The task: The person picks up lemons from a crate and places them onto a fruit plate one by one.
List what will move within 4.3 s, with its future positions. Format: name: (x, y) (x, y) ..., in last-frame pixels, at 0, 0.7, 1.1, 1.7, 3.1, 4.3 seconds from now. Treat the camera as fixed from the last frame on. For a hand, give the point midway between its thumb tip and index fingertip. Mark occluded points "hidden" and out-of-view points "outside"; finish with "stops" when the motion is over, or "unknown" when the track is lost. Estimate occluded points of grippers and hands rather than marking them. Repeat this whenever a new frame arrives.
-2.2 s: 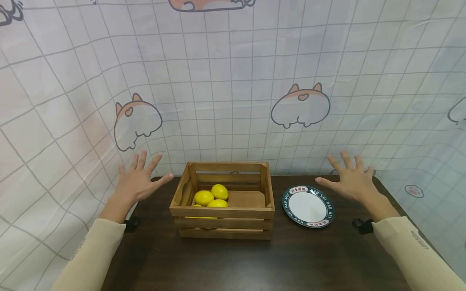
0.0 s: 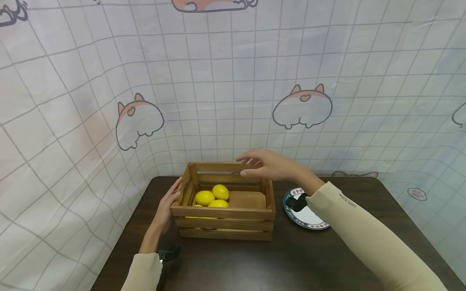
right hand: (238, 166) (221, 169) (216, 173) (210, 186) (214, 202) (215, 205)

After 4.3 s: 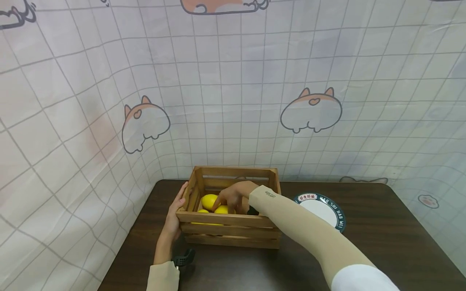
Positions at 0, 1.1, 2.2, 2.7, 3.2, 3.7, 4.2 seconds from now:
yellow lemon: (222, 210) (225, 202) (225, 180) (229, 177) (239, 177) (255, 173) (270, 170)
right hand: (221, 210) (222, 197) (222, 177) (227, 174) (237, 172) (252, 168) (269, 166)

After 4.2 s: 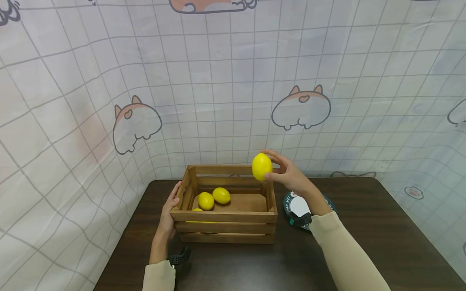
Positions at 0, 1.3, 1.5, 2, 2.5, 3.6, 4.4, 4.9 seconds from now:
yellow lemon: (262, 167) (299, 185) (299, 190) (298, 199) (298, 204) (293, 204) stops
right hand: (260, 163) (296, 179) (297, 183) (295, 193) (294, 199) (292, 200) (293, 200) (296, 197)

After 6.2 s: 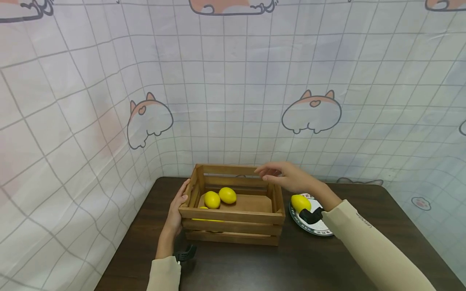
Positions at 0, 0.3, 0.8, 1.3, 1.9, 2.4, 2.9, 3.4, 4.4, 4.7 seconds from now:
right hand: (257, 175) (242, 175) (223, 175) (216, 181) (212, 195) (211, 200) (212, 205) (213, 208) (216, 217) (216, 218)

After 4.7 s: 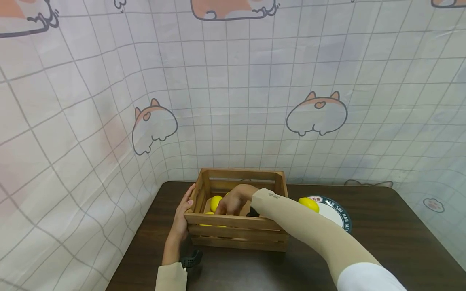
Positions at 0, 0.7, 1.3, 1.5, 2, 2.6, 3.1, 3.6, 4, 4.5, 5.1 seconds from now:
yellow lemon: (221, 226) (223, 206) (224, 192) (224, 189) (226, 184) (232, 179) (250, 177) (267, 183) (277, 187) (291, 189) (304, 190)
right hand: (221, 223) (220, 207) (220, 191) (221, 187) (223, 182) (230, 177) (249, 175) (265, 181) (274, 186) (288, 187) (301, 188)

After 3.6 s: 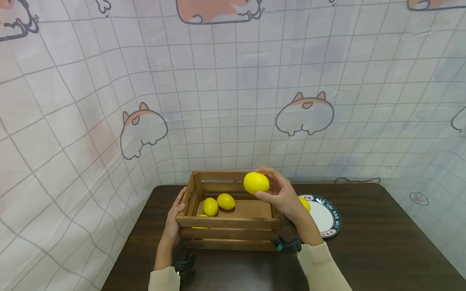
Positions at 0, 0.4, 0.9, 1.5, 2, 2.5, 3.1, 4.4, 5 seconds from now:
yellow lemon: (256, 184) (266, 187) (280, 188) (294, 189) (304, 191) (314, 194) (319, 200) (320, 208) (319, 209)
right hand: (254, 181) (264, 186) (277, 187) (291, 187) (301, 188) (309, 191) (314, 194) (314, 205) (313, 206)

